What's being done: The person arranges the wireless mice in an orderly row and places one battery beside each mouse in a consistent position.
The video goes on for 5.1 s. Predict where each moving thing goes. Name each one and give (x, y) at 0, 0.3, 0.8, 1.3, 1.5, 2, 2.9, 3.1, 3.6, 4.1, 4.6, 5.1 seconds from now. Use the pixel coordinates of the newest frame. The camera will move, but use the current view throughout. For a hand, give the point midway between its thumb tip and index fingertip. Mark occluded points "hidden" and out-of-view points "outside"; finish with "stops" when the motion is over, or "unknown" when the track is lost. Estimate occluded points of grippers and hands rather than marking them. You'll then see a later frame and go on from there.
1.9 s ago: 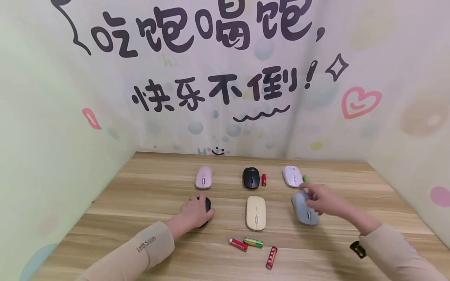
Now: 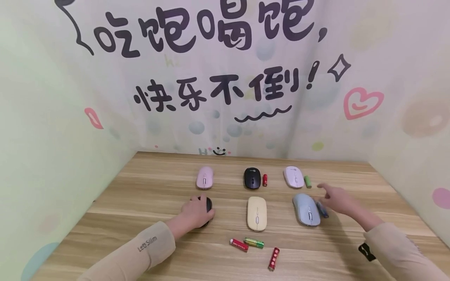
red battery with white spots: (274, 258) (274, 258) (273, 264) (271, 264) (271, 263) (274, 253) (270, 205) (271, 206) (271, 206) (273, 210) stops

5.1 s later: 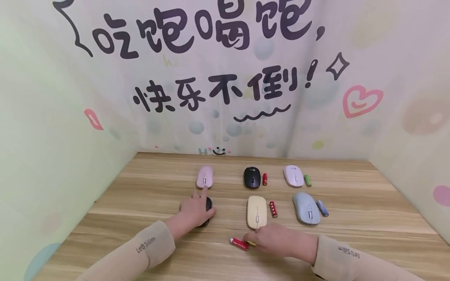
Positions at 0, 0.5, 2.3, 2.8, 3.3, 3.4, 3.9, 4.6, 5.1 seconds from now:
red battery: (239, 244) (243, 250) hidden hidden hidden hidden hidden (225, 183) (225, 183)
left hand: (212, 199) (243, 252) unknown

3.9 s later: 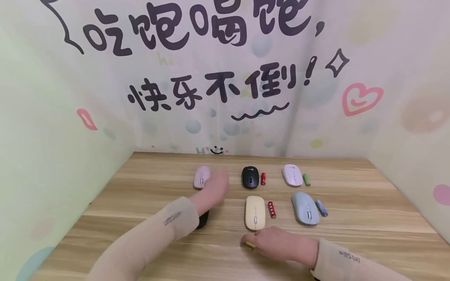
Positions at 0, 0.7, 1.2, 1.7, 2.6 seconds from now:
green and gold battery: (251, 244) (251, 246) (248, 245) (241, 239) hidden
left hand: (225, 186) (244, 245) (245, 246) (245, 245) (232, 234)
right hand: (246, 248) (250, 248) (245, 249) (271, 203) unknown

